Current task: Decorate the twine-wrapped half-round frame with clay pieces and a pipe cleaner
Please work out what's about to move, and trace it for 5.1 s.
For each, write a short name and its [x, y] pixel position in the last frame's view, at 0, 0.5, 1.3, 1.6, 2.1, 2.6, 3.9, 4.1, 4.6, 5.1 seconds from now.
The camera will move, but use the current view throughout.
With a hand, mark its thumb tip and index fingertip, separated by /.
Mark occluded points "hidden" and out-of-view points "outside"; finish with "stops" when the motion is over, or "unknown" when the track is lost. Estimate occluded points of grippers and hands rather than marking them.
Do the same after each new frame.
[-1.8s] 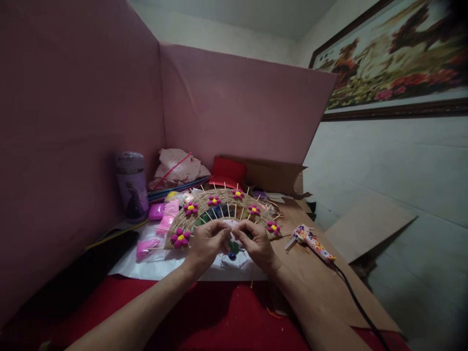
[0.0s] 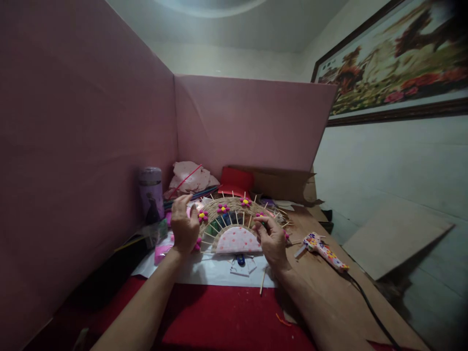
left hand: [194, 205]/[194, 196] [243, 259]/[248, 235] [235, 251]/[241, 235] [236, 250]/[242, 235] [235, 250]/[242, 235] [237, 249]/[243, 234] [232, 248]/[243, 237] [230, 248]/[242, 238] [233, 245]/[242, 235] [251, 213]/[251, 207]
right hand: [257, 221]/[254, 221] [262, 218]/[260, 217] [269, 223]/[270, 242] [256, 229]/[257, 242] [251, 232]/[254, 242] [249, 235]/[254, 246] [262, 228]/[260, 240] [264, 224]/[259, 228] [302, 191]/[293, 211] [271, 203]/[250, 201]

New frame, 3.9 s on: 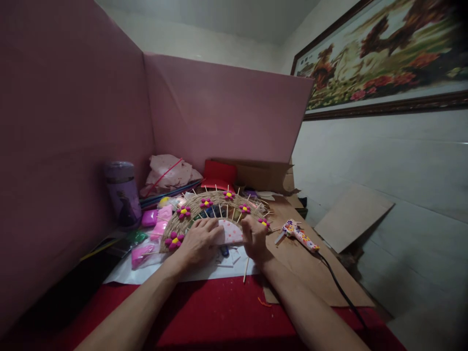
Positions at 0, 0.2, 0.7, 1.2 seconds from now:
left hand: [215, 243]/[226, 231] [213, 243]/[225, 232] [216, 240]/[225, 229] [233, 207]/[233, 201]
right hand: [243, 221]/[242, 232] [246, 216]/[241, 221] [281, 183]/[273, 203] [252, 196]/[232, 195]

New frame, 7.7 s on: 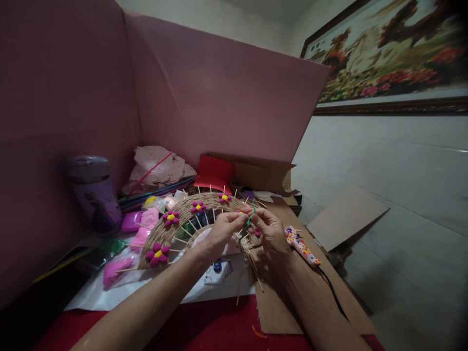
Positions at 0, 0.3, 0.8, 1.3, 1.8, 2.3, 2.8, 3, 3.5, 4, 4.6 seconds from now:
green clay piece: [250, 218] [251, 219] [252, 219] [253, 221] [255, 220] [253, 228] [254, 230] [260, 227] [256, 235] [252, 240] [252, 240]
left hand: [254, 217]/[254, 228] [256, 220]/[254, 232] [258, 222]/[255, 237] [258, 222]/[254, 235] [260, 223]/[260, 235] [260, 222]/[263, 232] [261, 220]/[268, 229] [265, 227]/[264, 232] [265, 226]/[266, 234] [266, 227]/[264, 237] [266, 230]/[263, 234]
right hand: [252, 214]/[248, 214] [254, 216]/[249, 214] [254, 218]/[252, 217] [255, 219]/[251, 217] [263, 218]/[255, 213] [261, 219]/[260, 218] [264, 219]/[263, 219] [265, 220]/[263, 220] [266, 221]/[261, 222] stops

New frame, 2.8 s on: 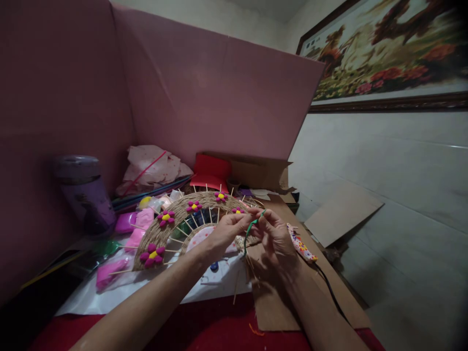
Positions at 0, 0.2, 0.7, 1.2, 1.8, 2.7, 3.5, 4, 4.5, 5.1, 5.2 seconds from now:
green clay piece: [249, 228] [255, 225] [252, 234] [248, 238] [247, 238] [246, 212] [243, 213] [243, 195] [238, 193] [232, 193] [231, 193]
floral-patterned hot glue gun: [299, 244] [299, 244] [299, 244] [299, 244] [299, 244] [299, 244] [299, 244] [291, 235] [303, 227] [278, 230] [277, 230]
left hand: [256, 219]/[263, 227] [260, 225]/[260, 230] [260, 224]/[261, 232] [261, 225]/[260, 235] [262, 229]/[259, 232] [252, 209]/[252, 214] [249, 207]/[251, 214] [250, 187]/[248, 192] [246, 182]/[245, 187] [241, 179]/[241, 184] [241, 179]/[240, 184]
right hand: [259, 217]/[258, 217] [260, 218]/[258, 218] [261, 219]/[256, 220] [260, 218]/[256, 221] [260, 217]/[256, 223] [256, 215]/[247, 217] [253, 216]/[239, 217] [296, 239]/[294, 232] [304, 233]/[299, 231] [272, 238]/[277, 244] [268, 237]/[275, 244]

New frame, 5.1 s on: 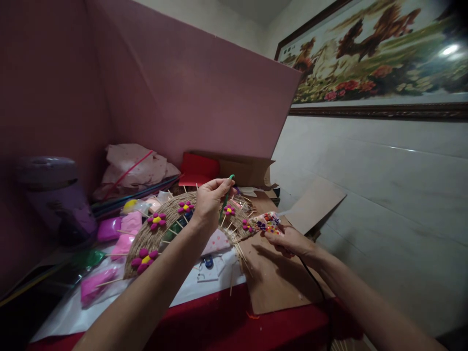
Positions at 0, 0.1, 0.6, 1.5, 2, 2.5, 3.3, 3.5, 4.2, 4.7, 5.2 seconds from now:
floral-patterned hot glue gun: [268, 224] [267, 224] [260, 224] [256, 223] [255, 223] [256, 222] [255, 217] [255, 217] [255, 211] [254, 207] [265, 204]
right hand: [263, 232]/[266, 236] [260, 231]/[265, 237] [251, 231]/[261, 239] [249, 230]/[255, 238] [249, 231]/[253, 236] [248, 230]/[253, 237] [248, 225]/[255, 232] [248, 224]/[256, 231] [248, 218]/[254, 223] [247, 215]/[248, 217] [256, 210]/[263, 218]

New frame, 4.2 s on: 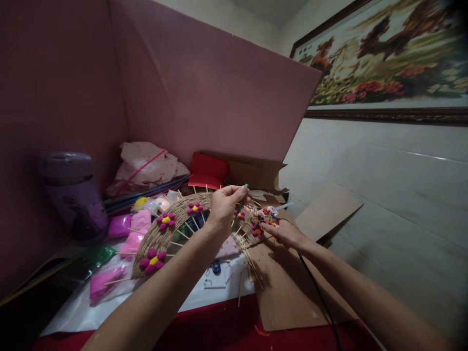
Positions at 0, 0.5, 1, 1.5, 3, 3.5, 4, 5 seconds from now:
green clay piece: [241, 200] [240, 201] [241, 202] [240, 201] [238, 202] [237, 201] [235, 199] [231, 197]
floral-patterned hot glue gun: [268, 216] [267, 213] [279, 210] [275, 202] hidden [260, 200] [256, 200] [248, 199]
left hand: [251, 187]/[249, 192] [252, 186]/[248, 193] [253, 189]/[250, 194] [252, 188]/[249, 192] [252, 187]/[249, 193] [252, 187]/[247, 193] [250, 183]/[245, 189] [243, 179]/[240, 185]
right hand: [259, 223]/[265, 229] [258, 220]/[259, 222] [269, 216]/[276, 225] [264, 206]/[273, 215] unknown

